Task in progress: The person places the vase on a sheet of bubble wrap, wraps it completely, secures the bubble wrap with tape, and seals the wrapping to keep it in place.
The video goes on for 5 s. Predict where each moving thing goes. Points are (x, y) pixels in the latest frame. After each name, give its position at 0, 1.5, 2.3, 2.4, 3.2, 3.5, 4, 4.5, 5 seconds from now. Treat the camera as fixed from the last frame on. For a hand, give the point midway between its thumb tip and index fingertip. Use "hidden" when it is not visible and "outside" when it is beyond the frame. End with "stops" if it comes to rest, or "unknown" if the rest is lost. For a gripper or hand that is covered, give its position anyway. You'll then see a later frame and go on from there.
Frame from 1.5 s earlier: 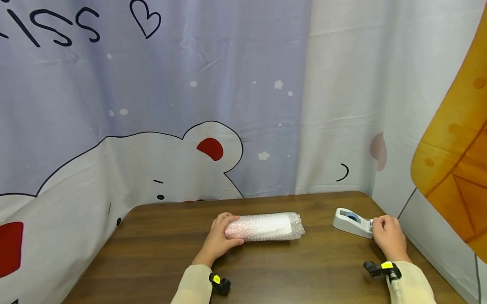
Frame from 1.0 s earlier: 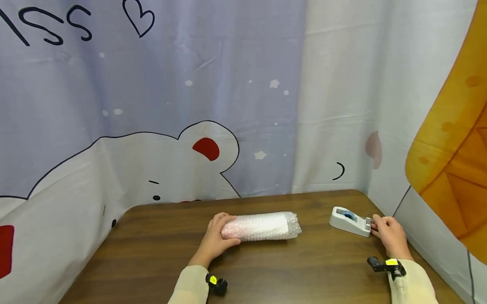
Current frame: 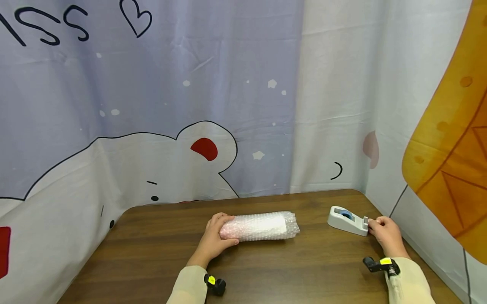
piece of clear tape: hidden hidden hidden hidden (357, 216) (342, 217) (307, 222) (291, 215) (275, 209)
right hand: (370, 222) (370, 222) (375, 219) (376, 217) (361, 218) (340, 221) (309, 224) (278, 230) (270, 220)

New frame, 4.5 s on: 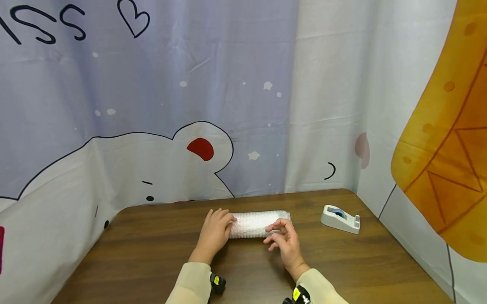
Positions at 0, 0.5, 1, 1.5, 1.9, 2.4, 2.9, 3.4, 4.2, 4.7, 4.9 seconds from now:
piece of clear tape: (286, 214) (270, 207) (267, 210) (262, 215) hidden hidden hidden hidden hidden hidden hidden
left hand: (234, 221) (235, 223) (249, 211) (252, 215) (253, 213) (253, 210) (254, 213) (254, 214) (254, 214) (253, 213) (249, 212)
right hand: (273, 228) (265, 219) (263, 220) (260, 224) (259, 230) (257, 232) (261, 233) (259, 211) (265, 216) (273, 220) (274, 224)

